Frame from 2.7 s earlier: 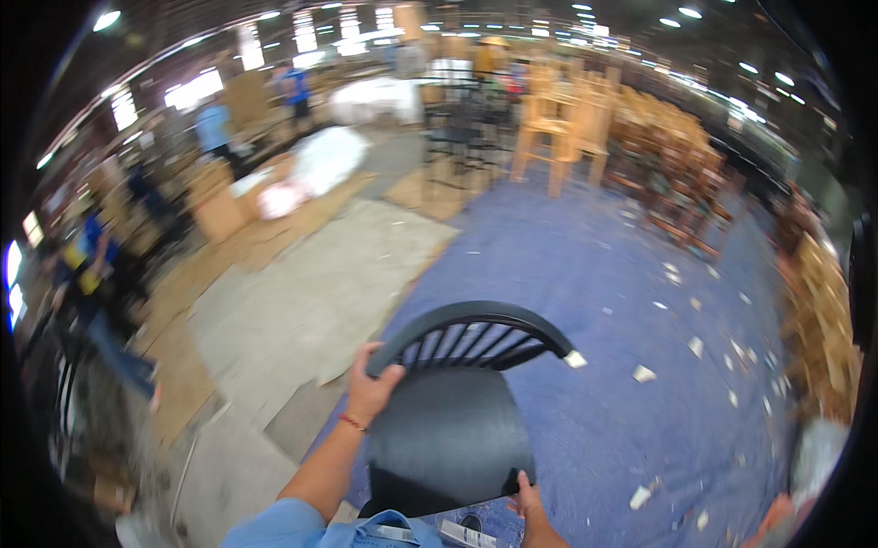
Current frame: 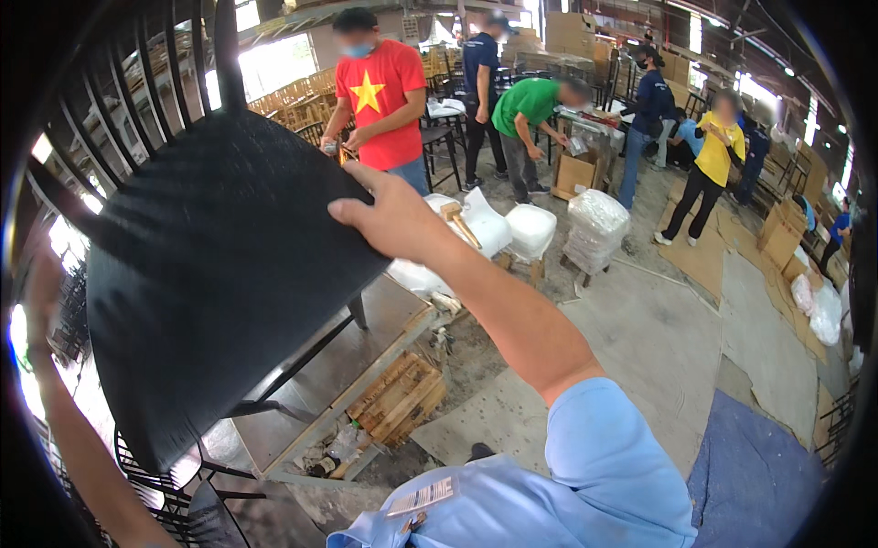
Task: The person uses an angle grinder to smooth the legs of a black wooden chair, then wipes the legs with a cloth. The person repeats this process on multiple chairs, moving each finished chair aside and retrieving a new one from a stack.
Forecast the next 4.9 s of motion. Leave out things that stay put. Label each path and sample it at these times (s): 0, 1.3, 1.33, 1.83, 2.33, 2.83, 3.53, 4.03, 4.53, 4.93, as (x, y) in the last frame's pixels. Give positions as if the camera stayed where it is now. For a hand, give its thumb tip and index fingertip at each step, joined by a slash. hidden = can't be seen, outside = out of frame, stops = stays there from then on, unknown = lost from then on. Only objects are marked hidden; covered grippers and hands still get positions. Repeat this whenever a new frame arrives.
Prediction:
black wooden chair: (219, 267) (203, 205) (203, 203) (201, 203) (200, 202) (203, 202) (162, 343) (447, 373) (661, 252) (650, 247)
left hand: (71, 244)/(59, 218) (118, 251)/(124, 257) (117, 252)/(124, 261) (112, 252)/(120, 264) (121, 244)/(127, 251) (112, 261)/(115, 263) (256, 464)/(204, 441) (205, 354)/(212, 342) (399, 121)/(417, 126) (645, 81)/(648, 86)
right hand: (339, 207)/(356, 165) (263, 131)/(263, 146) (263, 131)/(264, 146) (259, 129)/(261, 143) stops

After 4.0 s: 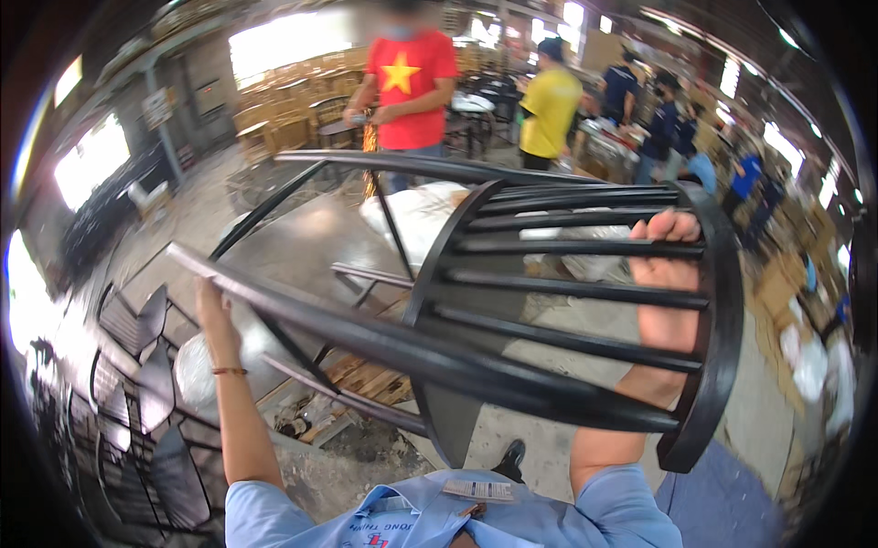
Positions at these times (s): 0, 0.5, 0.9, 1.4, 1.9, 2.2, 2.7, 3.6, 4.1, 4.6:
black wooden chair: (446, 322) (600, 298) (615, 298) (591, 192) (558, 187) (553, 197) (546, 211) stops
left hand: (209, 283)/(216, 275) (445, 97)/(459, 105) (665, 109)/(667, 114) (634, 120)/(632, 119) (588, 177)/(586, 174) (591, 195)/(588, 192) (583, 202)/(579, 200) (579, 192)/(575, 191) (573, 193)/(570, 191) (545, 195)/(541, 193)
right hand: (711, 247)/(690, 218) (720, 345)/(704, 344) (679, 387)/(667, 393) (632, 305)/(629, 318) (617, 329)/(615, 337) (627, 261)/(627, 267) (610, 166)/(610, 164) (598, 164)/(599, 164) (603, 166)/(603, 166) (608, 184)/(610, 182)

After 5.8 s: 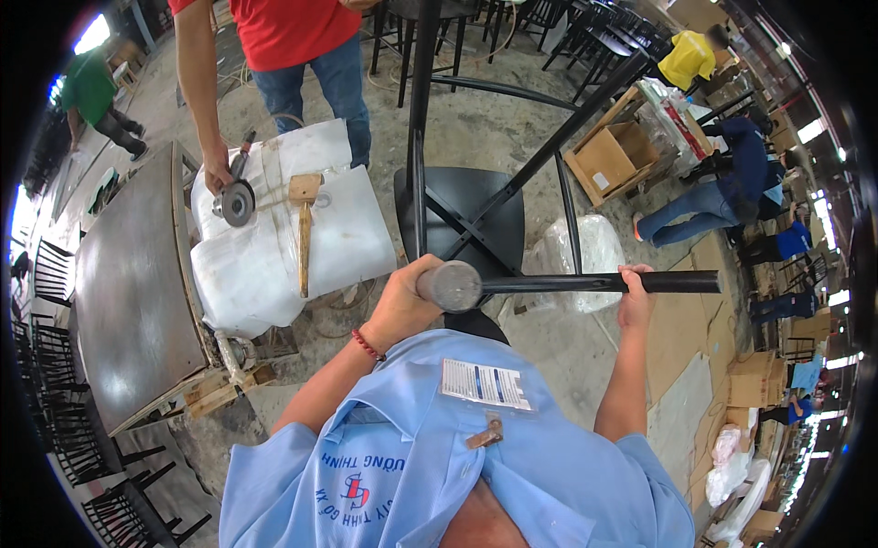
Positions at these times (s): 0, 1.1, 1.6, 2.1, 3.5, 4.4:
gray angle grinder with hose: (235, 192) (235, 192) (248, 182) (243, 136) hidden (552, 455)
left hand: (458, 294)/(449, 286) (224, 188)/(213, 202) (247, 190)/(246, 208) (247, 143)/(232, 150) (462, 436)/(489, 417) (264, 329)/(256, 298)
right hand: (627, 270)/(633, 266) (641, 275)/(642, 276) (594, 391)/(597, 398) (572, 386)/(572, 390) (418, 393)/(428, 375) (513, 467)/(528, 436)

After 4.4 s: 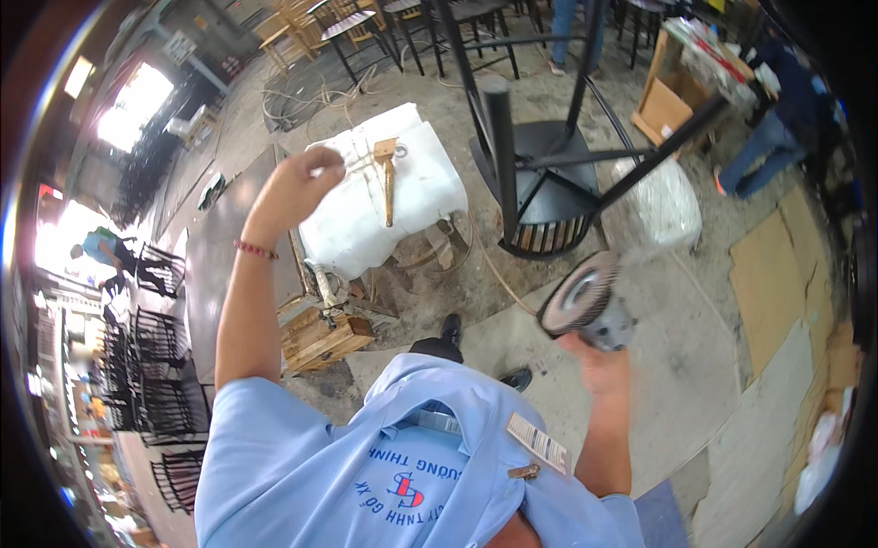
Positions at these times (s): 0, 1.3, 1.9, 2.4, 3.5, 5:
gray angle grinder with hose: (593, 308) (349, 67) (258, 134) (295, 212) (621, 323) (609, 77)
left hand: (339, 171)/(338, 163) (424, 467)/(428, 472) (398, 441)/(406, 442) (365, 458)/(371, 459) (408, 360)/(408, 361) (552, 140)/(539, 126)
right hand: (560, 337)/(575, 304) (353, 75)/(349, 59) (256, 153)/(257, 145) (300, 233)/(300, 224) (610, 331)/(616, 326) (596, 96)/(633, 74)

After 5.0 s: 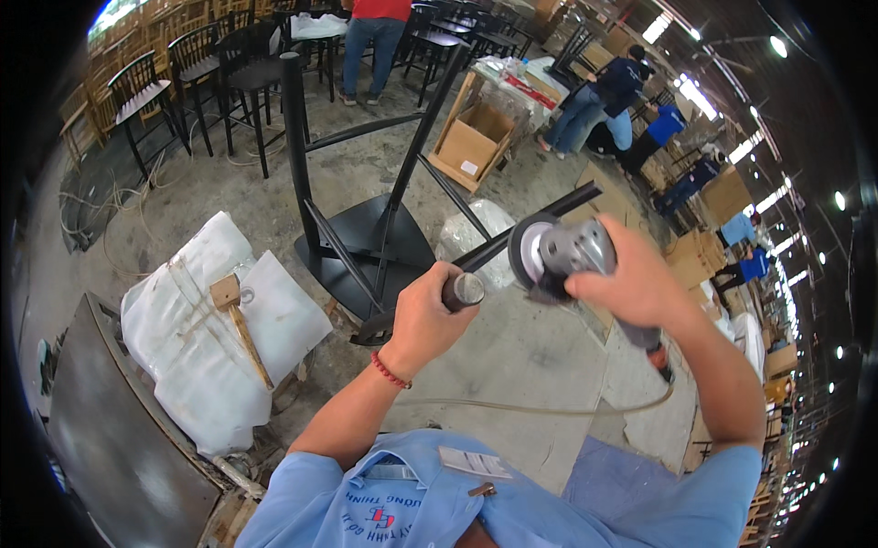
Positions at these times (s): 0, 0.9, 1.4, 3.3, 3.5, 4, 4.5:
gray angle grinder with hose: (576, 258) (571, 271) (568, 282) (637, 205) (625, 210) (624, 198) (622, 199)
left hand: (477, 292)/(458, 278) (479, 304)/(465, 282) (476, 305)/(463, 281) (574, 218)/(566, 207) stops
right hand: (575, 288)/(584, 240) (566, 309)/(579, 248) (566, 314)/(573, 256) (637, 211)/(637, 201) (632, 219)/(628, 204) (631, 204)/(628, 191) (627, 206)/(627, 195)

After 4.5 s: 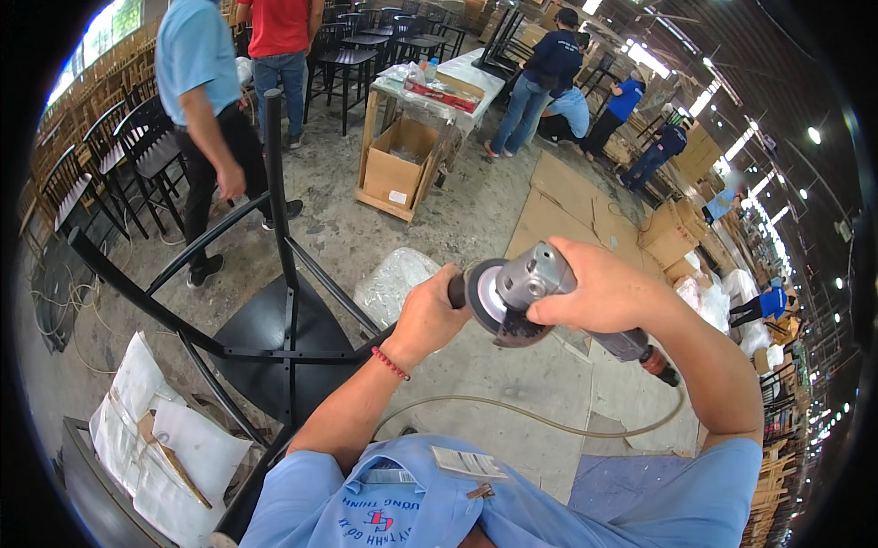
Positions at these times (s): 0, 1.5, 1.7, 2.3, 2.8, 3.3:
black wooden chair: (285, 349) (282, 325) (239, 321) (228, 309) stops
gray angle grinder with hose: (535, 288) (476, 106) (383, 69) (325, 69) (334, 65) (320, 61)
left hand: (473, 302)/(462, 284) (294, 120)/(262, 117) (309, 113)/(298, 115) (300, 117)/(293, 117) stops
right hand: (539, 310)/(548, 269) (466, 114)/(464, 95) (375, 78)/(379, 67) (312, 78)/(325, 69) (318, 72)/(325, 61) (302, 70)/(317, 62)

